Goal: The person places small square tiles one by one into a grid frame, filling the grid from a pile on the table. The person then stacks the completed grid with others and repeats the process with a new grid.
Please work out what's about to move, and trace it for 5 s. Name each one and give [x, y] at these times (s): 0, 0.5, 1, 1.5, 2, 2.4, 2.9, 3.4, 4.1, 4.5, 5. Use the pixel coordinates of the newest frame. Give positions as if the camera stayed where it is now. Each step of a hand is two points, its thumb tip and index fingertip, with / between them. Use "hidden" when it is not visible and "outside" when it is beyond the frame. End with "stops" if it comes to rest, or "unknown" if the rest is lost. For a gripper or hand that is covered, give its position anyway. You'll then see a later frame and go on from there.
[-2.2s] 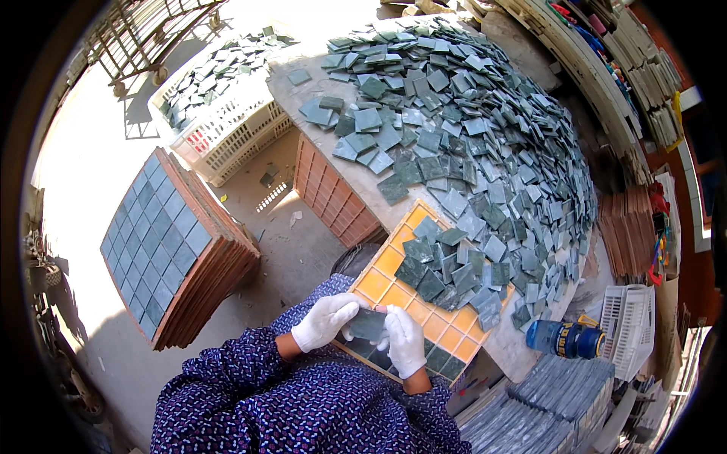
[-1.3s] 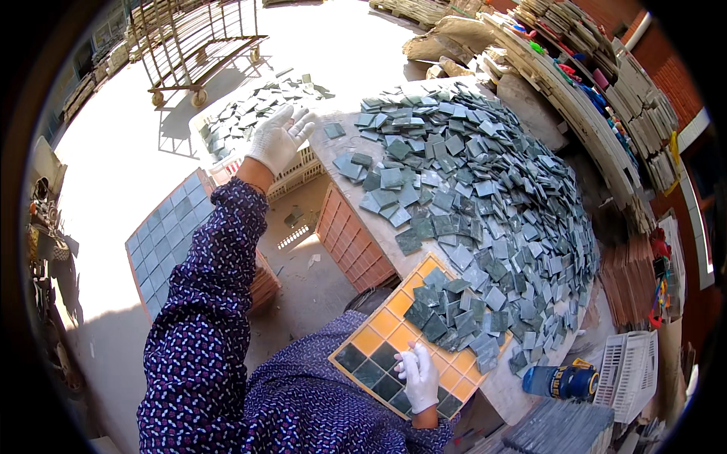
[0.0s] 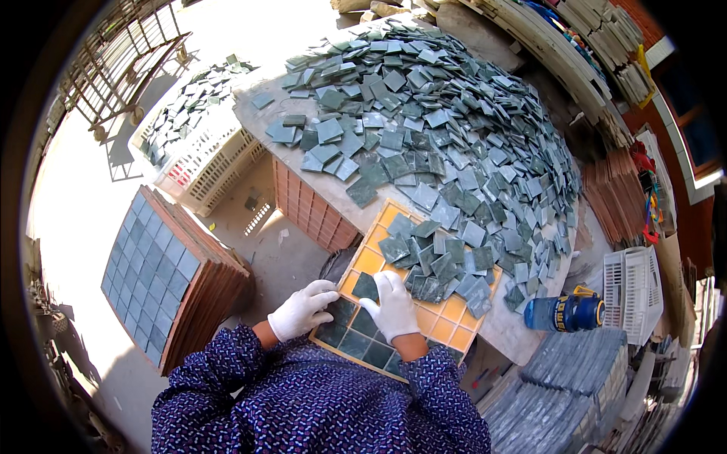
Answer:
dark green square tile: hidden hidden hidden hidden hidden [362, 296] [378, 300] [386, 304] [398, 309] [398, 309] hidden
dark green square tile: hidden hidden hidden hidden [432, 294] [424, 298] [396, 314] [399, 309] hidden hidden hidden
dark green square tile: hidden hidden hidden hidden hidden [413, 289] [413, 289] [413, 289] [435, 308] [443, 326] [438, 329]
dark green square tile: hidden hidden hidden hidden hidden hidden hidden hidden [435, 284] [440, 286] [420, 320]
left hand: [330, 319]/[339, 296] [324, 303]/[327, 282] [346, 276]/[345, 259] [380, 272]/[382, 247] [399, 287]/[415, 268] [351, 305]/[367, 283] [368, 306]/[382, 287] [389, 317]/[399, 295] [405, 294]/[412, 278] [429, 295]/[447, 272] [408, 332]/[423, 309]
right hand: [363, 300]/[377, 276] [364, 302]/[369, 280] [362, 301]/[363, 280] [429, 307]/[441, 284] [431, 307]/[446, 282] [415, 310]/[430, 285] [390, 328]/[406, 308] [398, 321]/[412, 306] [422, 318]/[445, 297] [435, 337]/[446, 316] [427, 338]/[435, 320]

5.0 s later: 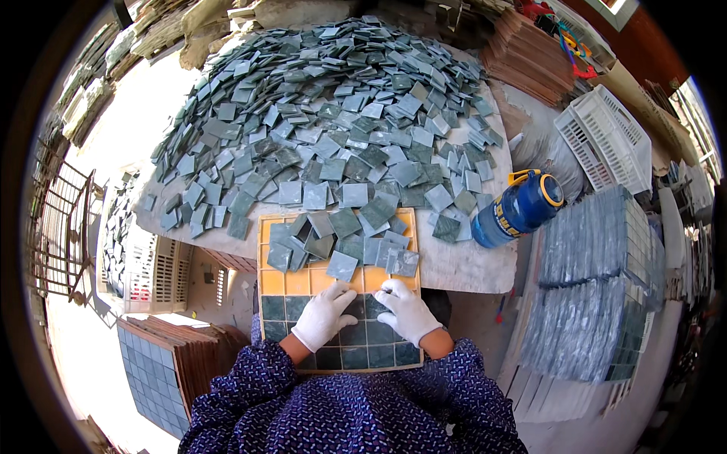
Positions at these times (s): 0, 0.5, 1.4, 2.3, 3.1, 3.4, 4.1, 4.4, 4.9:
gray-green square tile: [402, 262] [407, 260] [405, 303] [406, 304] [406, 304] [406, 304] hidden hidden hidden
gray-green square tile: hidden [390, 243] [373, 284] [378, 277] [382, 279] [382, 279] hidden hidden hidden
blue-gray square tile: [342, 267] [342, 267] [342, 267] [342, 267] [342, 267] [348, 265] [312, 287] [287, 290] [302, 300]
dark green square tile: hidden hidden hidden hidden hidden hidden [358, 250] [362, 252] [350, 281]
left hand: [355, 322]/[355, 293] [385, 273]/[397, 247] [365, 297]/[365, 278] [369, 287]/[370, 267] [337, 295]/[331, 273] [361, 282]/[340, 249] [319, 299]/[314, 268] [300, 304]/[291, 272] [338, 285]/[342, 273]
right hand: [380, 317]/[376, 296] [409, 274]/[418, 247] [408, 307]/[407, 292] [421, 289]/[417, 266] [412, 299]/[414, 284] [410, 289]/[413, 274] [362, 267]/[355, 235] [367, 267]/[365, 237] [379, 271]/[383, 248]

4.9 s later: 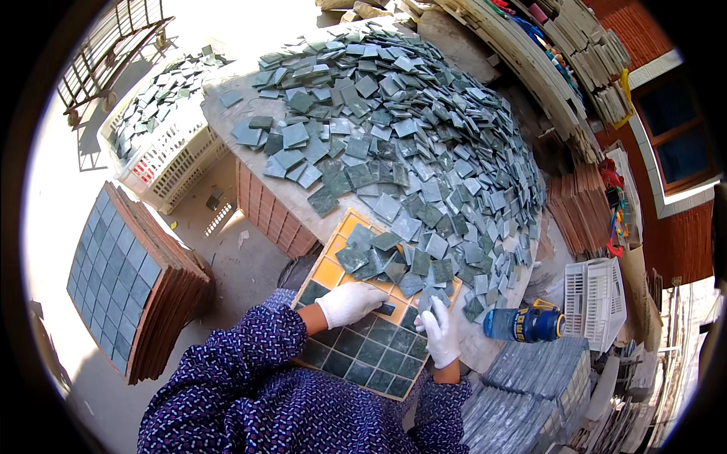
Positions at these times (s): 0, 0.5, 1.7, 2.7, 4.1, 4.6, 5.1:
blue-gray square tile: [354, 306] [360, 321] hidden hidden hidden hidden hidden
dark green square tile: hidden hidden hidden hidden [381, 260] [351, 286] [351, 287]
left hand: [375, 305]/[382, 297] [349, 320]/[358, 307] [374, 277]/[396, 241] [322, 292]/[330, 261] [311, 308]/[321, 282] [329, 277]/[335, 249] [340, 237]/[348, 204]
right hand: [420, 314]/[426, 297] [374, 325]/[392, 302] [414, 249]/[428, 226] [373, 312]/[387, 287] [377, 273]/[393, 246] [348, 302]/[358, 280] [363, 230]/[377, 204]

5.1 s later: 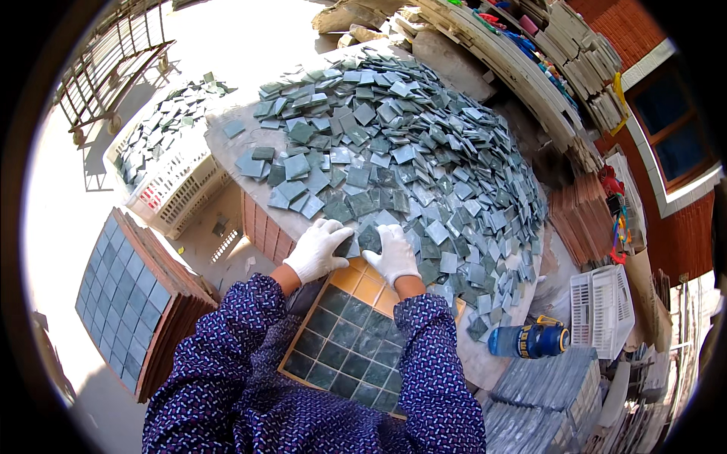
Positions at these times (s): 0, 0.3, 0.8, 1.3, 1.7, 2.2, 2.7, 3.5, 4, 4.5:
dark green square tile: [345, 245] [343, 280] [346, 281] [348, 278] [348, 278] hidden hidden hidden hidden hidden
dark green square tile: [370, 238] [374, 286] [368, 291] [368, 290] [368, 290] [368, 290] [368, 290] [368, 290] hidden hidden
gray-green square tile: hidden hidden [374, 241] [373, 236] [364, 256] hidden hidden hidden [358, 254] [358, 254]
dark green square tile: hidden hidden hidden hidden hidden hidden [414, 274] [398, 280] [399, 281] hidden
left hand: [344, 264]/[351, 232] [336, 293]/[351, 263] [337, 293]/[350, 275] [342, 302]/[346, 280] [336, 299]/[340, 279] [392, 239]/[391, 213] [373, 265]/[391, 246] [374, 272]/[385, 256] [383, 282]/[390, 266] [410, 290]/[424, 272]
right hand: [367, 256]/[380, 231] [373, 301]/[384, 275] [366, 299]/[374, 280] [371, 248]/[383, 231] [372, 253]/[371, 242] [414, 258]/[433, 249] [404, 283]/[422, 261] [392, 291]/[406, 271] [427, 301]/[441, 280] [432, 307]/[438, 296]

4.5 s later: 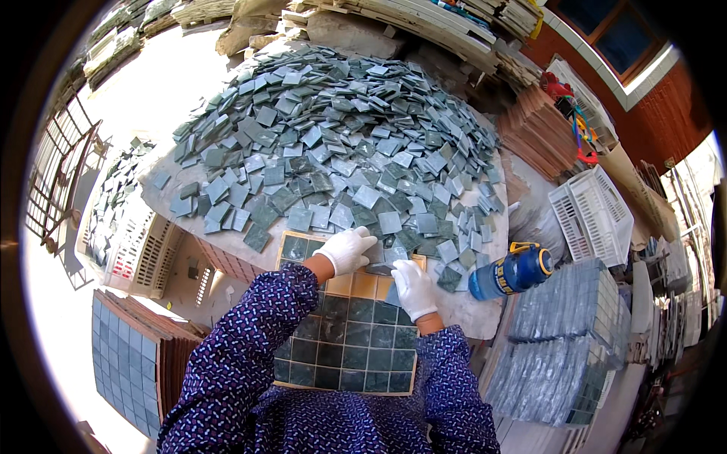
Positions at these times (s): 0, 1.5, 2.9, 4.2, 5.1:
blue-gray square tile: [376, 255] [362, 285] hidden hidden hidden
left hand: [364, 264]/[372, 241] [349, 345]/[346, 306] [389, 274]/[400, 258] [361, 246]/[364, 244] [359, 304]/[359, 290]
right hand: [391, 273]/[393, 259] [384, 276]/[387, 265] [408, 279]/[415, 254] [416, 275]/[419, 269] [397, 288]/[404, 277]

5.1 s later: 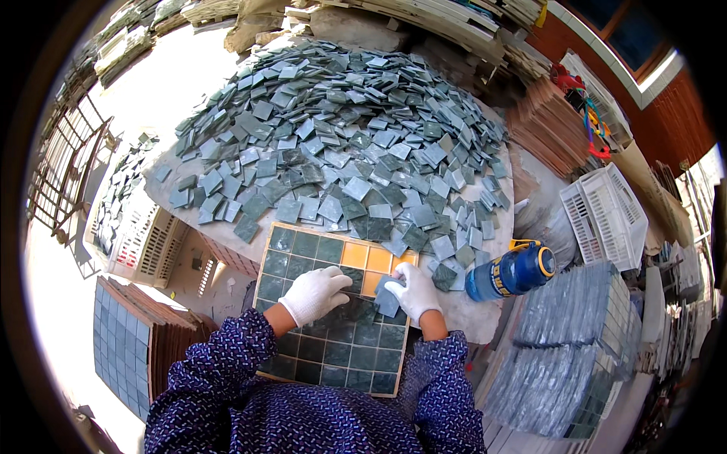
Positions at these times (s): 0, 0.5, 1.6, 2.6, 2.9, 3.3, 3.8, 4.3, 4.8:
gray-green square tile: hidden hidden hidden hidden hidden hidden [415, 244] [399, 287] [401, 288]
left hand: [345, 299]/[347, 285] [355, 328]/[364, 294] [351, 266]/[359, 251] [348, 287]/[357, 261] [361, 288]/[374, 263] [371, 298]/[376, 266] [355, 336]/[360, 301] stops
right hand: [388, 285]/[397, 274] [391, 314]/[402, 288] [382, 273]/[383, 261] [383, 276]/[383, 266] [380, 288]/[380, 273] [404, 268]/[414, 251] [409, 264]/[420, 239] [397, 286]/[406, 268] [421, 237]/[419, 228]

